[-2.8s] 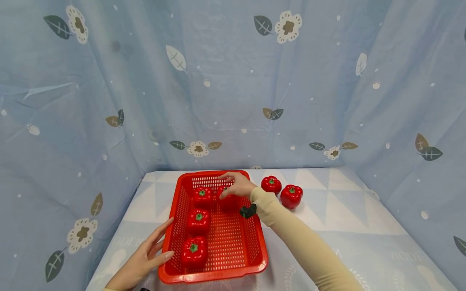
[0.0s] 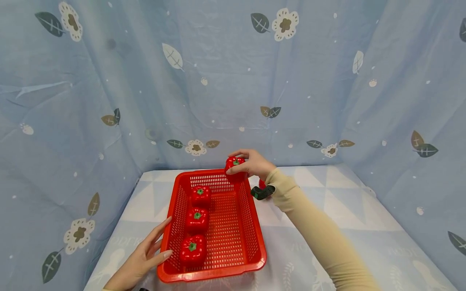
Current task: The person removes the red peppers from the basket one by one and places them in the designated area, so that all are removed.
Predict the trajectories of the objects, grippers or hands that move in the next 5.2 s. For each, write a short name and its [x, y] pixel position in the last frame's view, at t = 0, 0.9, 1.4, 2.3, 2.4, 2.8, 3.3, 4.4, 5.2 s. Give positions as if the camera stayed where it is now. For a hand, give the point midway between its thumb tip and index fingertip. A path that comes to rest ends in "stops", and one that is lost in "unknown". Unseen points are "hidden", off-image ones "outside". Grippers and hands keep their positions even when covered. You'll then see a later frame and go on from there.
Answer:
red bell pepper: [235, 169] [275, 165] [293, 169] [314, 187] [314, 189] [312, 195] stops
right hand: [226, 164] [267, 158] [285, 162] [307, 180] [307, 182] [306, 188] stops

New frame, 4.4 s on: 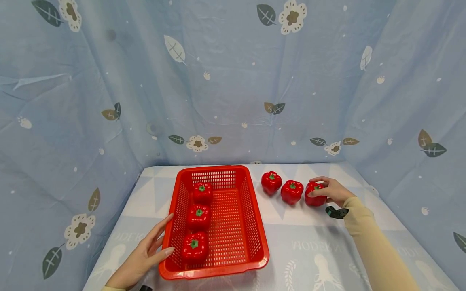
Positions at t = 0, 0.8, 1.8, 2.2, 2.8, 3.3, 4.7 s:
right hand: [308, 188] [309, 188] [314, 181] [316, 175] [311, 165] [303, 160] [257, 152]

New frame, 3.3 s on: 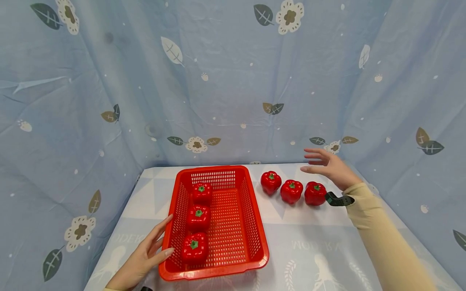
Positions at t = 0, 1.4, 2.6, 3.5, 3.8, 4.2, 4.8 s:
right hand: [302, 159] [256, 152] [222, 161] [203, 178] [199, 182] [194, 188] [192, 191]

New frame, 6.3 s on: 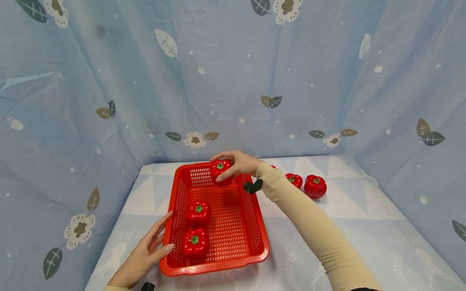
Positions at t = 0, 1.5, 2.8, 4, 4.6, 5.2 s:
red bell pepper: [222, 171] [266, 165] [266, 192] [265, 194] [265, 194] [267, 197]
right hand: [212, 170] [259, 162] [258, 190] [257, 192] [258, 191] [260, 187]

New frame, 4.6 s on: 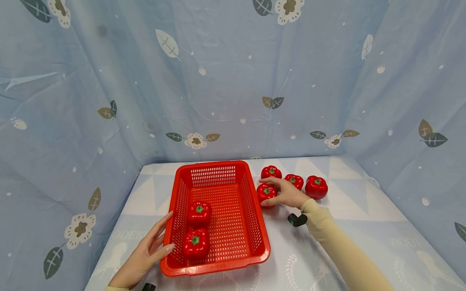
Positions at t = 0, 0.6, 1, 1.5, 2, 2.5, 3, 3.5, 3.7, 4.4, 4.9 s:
right hand: [259, 191] [260, 188] [264, 185] [259, 177] [244, 174] [217, 179] [202, 185] [195, 192] [195, 197] [193, 210] [193, 213]

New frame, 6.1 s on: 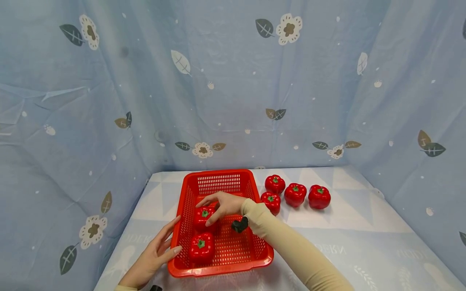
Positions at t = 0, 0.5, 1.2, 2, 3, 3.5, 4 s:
red bell pepper: [205, 218] [208, 214] [225, 192] [262, 180] [294, 190] [296, 202] [297, 211]
right hand: [198, 216] [200, 211] [217, 188] [257, 176] [289, 184] [292, 198] [293, 207]

